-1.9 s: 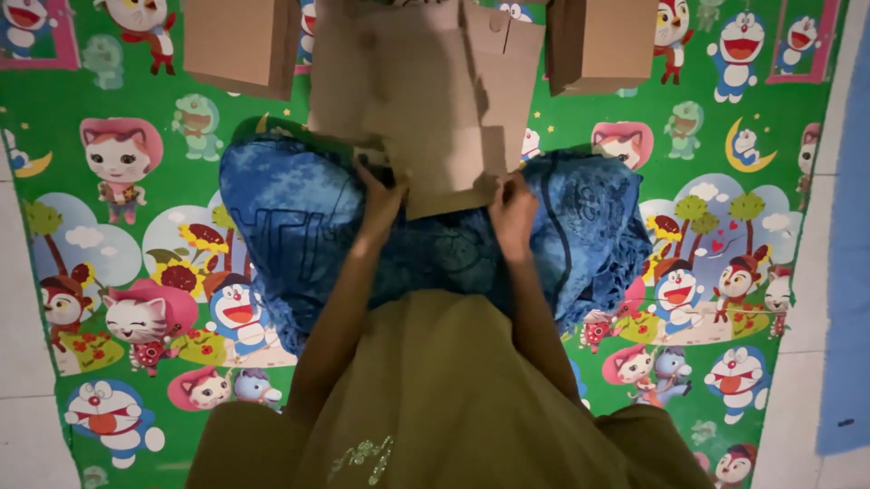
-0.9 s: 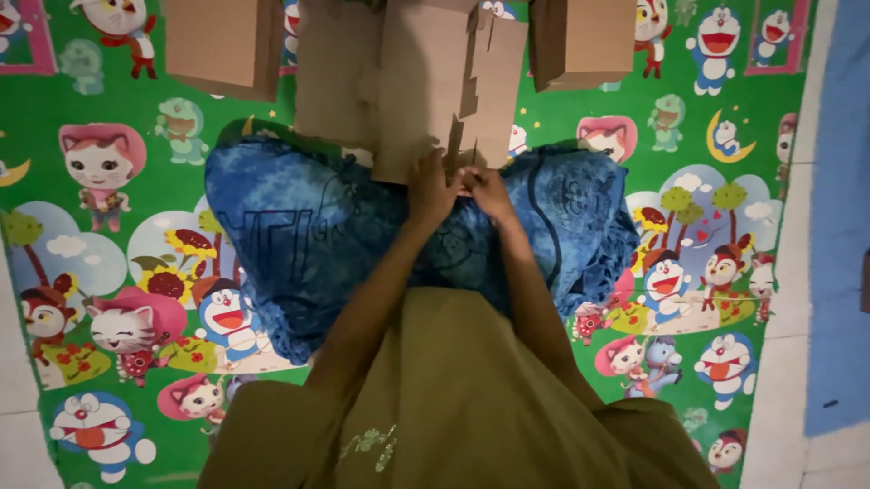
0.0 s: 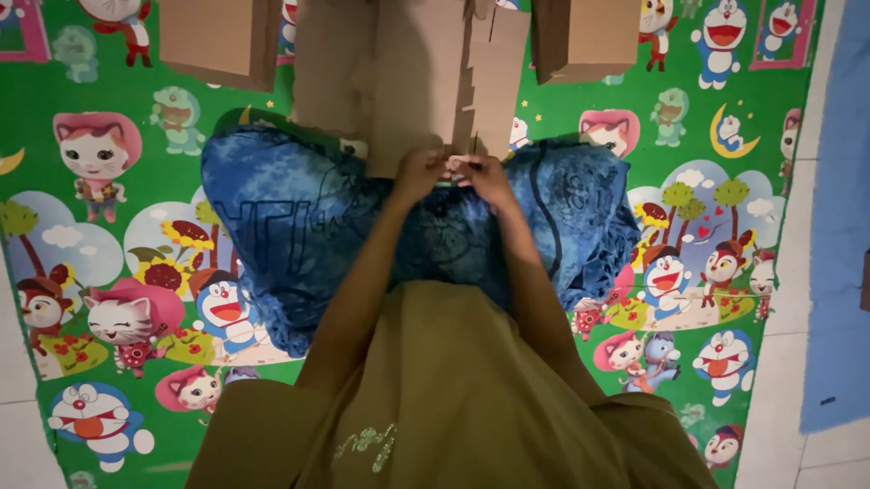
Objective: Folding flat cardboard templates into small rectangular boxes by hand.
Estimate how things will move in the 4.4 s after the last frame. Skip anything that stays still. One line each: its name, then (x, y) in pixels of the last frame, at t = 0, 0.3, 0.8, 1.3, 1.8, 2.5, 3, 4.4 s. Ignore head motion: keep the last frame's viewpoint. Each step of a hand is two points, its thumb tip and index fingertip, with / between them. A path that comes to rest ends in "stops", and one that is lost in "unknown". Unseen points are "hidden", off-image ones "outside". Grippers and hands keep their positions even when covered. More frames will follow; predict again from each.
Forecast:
left hand: (451, 167)/(447, 156) (448, 163)/(445, 151) (440, 161)/(446, 152) (363, 157)/(361, 151) (349, 143)/(354, 145) (417, 98)/(408, 89) (447, 114)/(454, 112) (456, 166)/(449, 172)
right hand: (451, 164)/(453, 161) (449, 166)/(452, 163) (443, 169)/(451, 165) (449, 169)/(450, 165) (444, 168)/(446, 163) (462, 135)/(466, 131) (476, 151)/(472, 146) (459, 130)/(468, 125)

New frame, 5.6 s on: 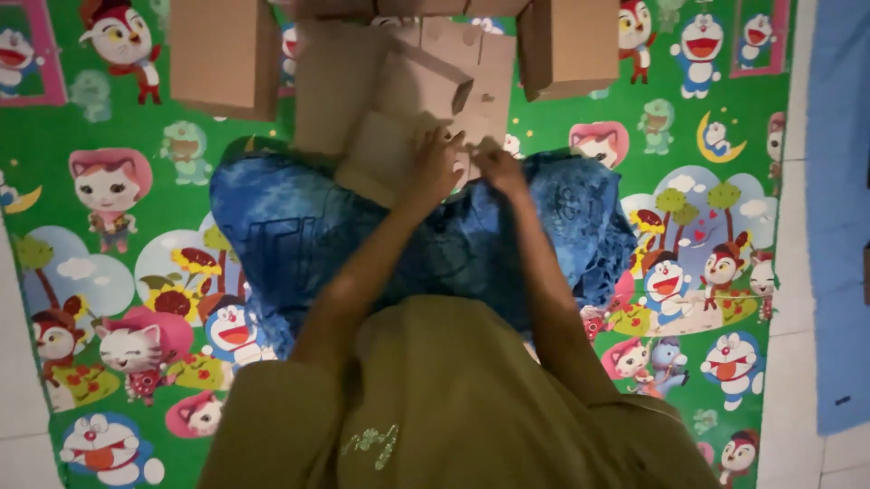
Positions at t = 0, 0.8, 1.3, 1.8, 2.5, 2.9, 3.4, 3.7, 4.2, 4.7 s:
left hand: (463, 169)/(465, 141) (440, 154)/(441, 152) (444, 159)/(445, 153) (445, 138)/(441, 144) (466, 122)/(464, 110) (463, 123)/(465, 114) (459, 128)/(460, 118) (453, 119)/(456, 117) (459, 121)/(461, 114) (462, 124)/(458, 114)
right hand: (475, 153)/(483, 165) (454, 159)/(455, 164) (450, 161)/(451, 160) (465, 160)/(455, 151) (464, 120)/(465, 114) stops

